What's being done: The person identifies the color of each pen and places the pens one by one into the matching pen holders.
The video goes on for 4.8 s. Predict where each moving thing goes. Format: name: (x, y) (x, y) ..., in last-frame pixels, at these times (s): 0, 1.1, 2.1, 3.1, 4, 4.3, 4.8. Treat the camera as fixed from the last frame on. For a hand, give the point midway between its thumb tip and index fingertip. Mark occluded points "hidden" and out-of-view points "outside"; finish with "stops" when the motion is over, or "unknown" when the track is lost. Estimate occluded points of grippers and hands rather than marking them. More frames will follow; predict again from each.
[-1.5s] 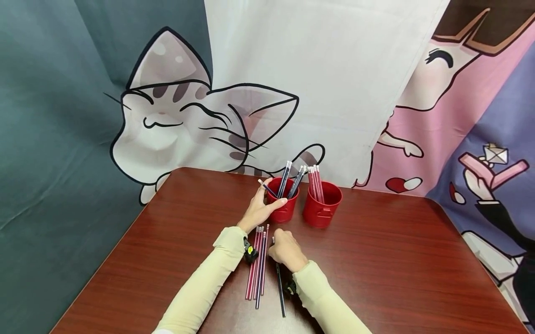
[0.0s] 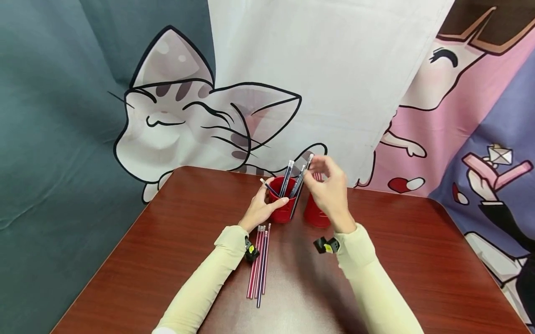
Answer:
left hand: (280, 189) (279, 188) (279, 189) (279, 189) (272, 200) (273, 223) (267, 227)
right hand: (307, 167) (289, 182) (329, 194) (332, 198) stops

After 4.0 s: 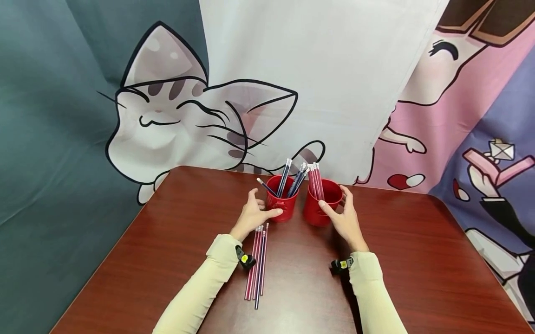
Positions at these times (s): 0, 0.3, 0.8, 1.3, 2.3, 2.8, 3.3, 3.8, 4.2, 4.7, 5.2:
red striped pencil: (265, 259) (265, 259) (265, 259) (266, 262) (292, 211) (315, 177) (321, 168) (322, 184) (322, 188) hidden hidden
left hand: (269, 200) (271, 223) (264, 227) (268, 228) (299, 181) (320, 149) (320, 141) (321, 164) (318, 176) (314, 180) (302, 187)

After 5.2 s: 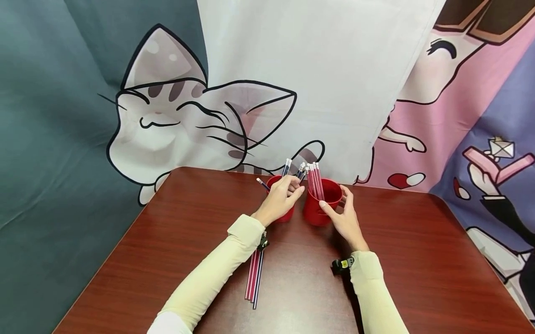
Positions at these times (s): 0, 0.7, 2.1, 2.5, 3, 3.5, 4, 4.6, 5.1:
blue striped pencil: (259, 271) (259, 271) (259, 271) (259, 271) (259, 271) (259, 269) (281, 274) (285, 268) (288, 243)
left hand: (301, 187) (271, 200) (280, 187) stops
right hand: (332, 195) (332, 195) (331, 196) (340, 189) (278, 244) (267, 240) (273, 244) (279, 246) (286, 217)

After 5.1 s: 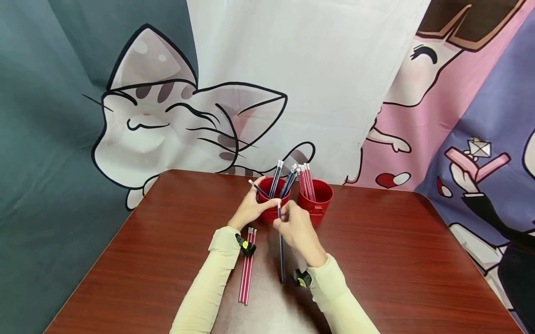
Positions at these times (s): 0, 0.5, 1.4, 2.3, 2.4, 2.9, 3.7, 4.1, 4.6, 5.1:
blue striped pencil: (281, 243) (284, 195) (280, 178) (278, 189) (277, 189) hidden hidden hidden hidden hidden
left hand: (272, 189) (271, 189) (272, 190) (270, 190) (270, 189) (271, 189) (271, 190) (270, 188) (256, 204) (243, 244)
right hand: (279, 218) (286, 180) (284, 165) (279, 189) (278, 189) (297, 184) (317, 190) stops

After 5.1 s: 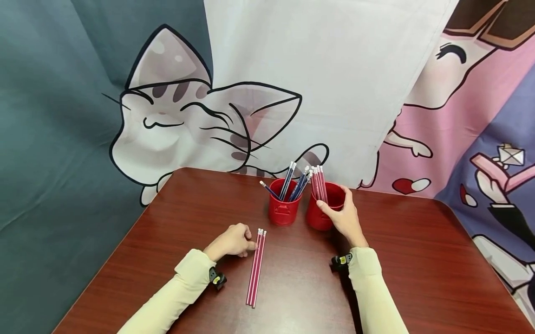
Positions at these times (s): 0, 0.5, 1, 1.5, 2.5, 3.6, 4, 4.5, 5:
red striped pencil: (253, 266) (249, 268) (247, 265) (253, 245) (300, 174) (323, 175) (323, 187) (323, 192) hidden
left hand: (253, 245) (251, 252) (250, 250) (258, 223) (301, 157) (324, 166) (322, 183) (322, 191) (318, 190)

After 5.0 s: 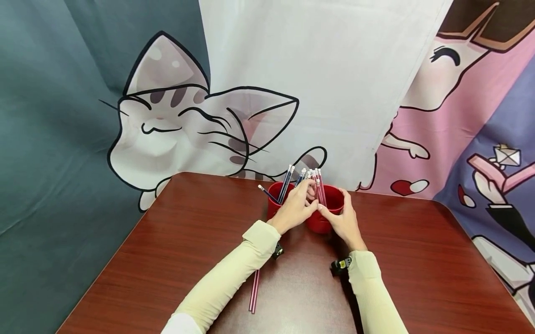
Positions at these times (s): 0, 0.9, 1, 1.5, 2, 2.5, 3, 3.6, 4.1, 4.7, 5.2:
red striped pencil: (255, 276) (255, 276) (255, 276) (255, 276) (250, 278) (246, 280) (255, 259) (267, 229) (292, 200) (315, 171) (321, 164)
left hand: (316, 193) (277, 233) (269, 239) (254, 256) (252, 263) (250, 262) (259, 240) (268, 217) (293, 193) (317, 161) (323, 154)

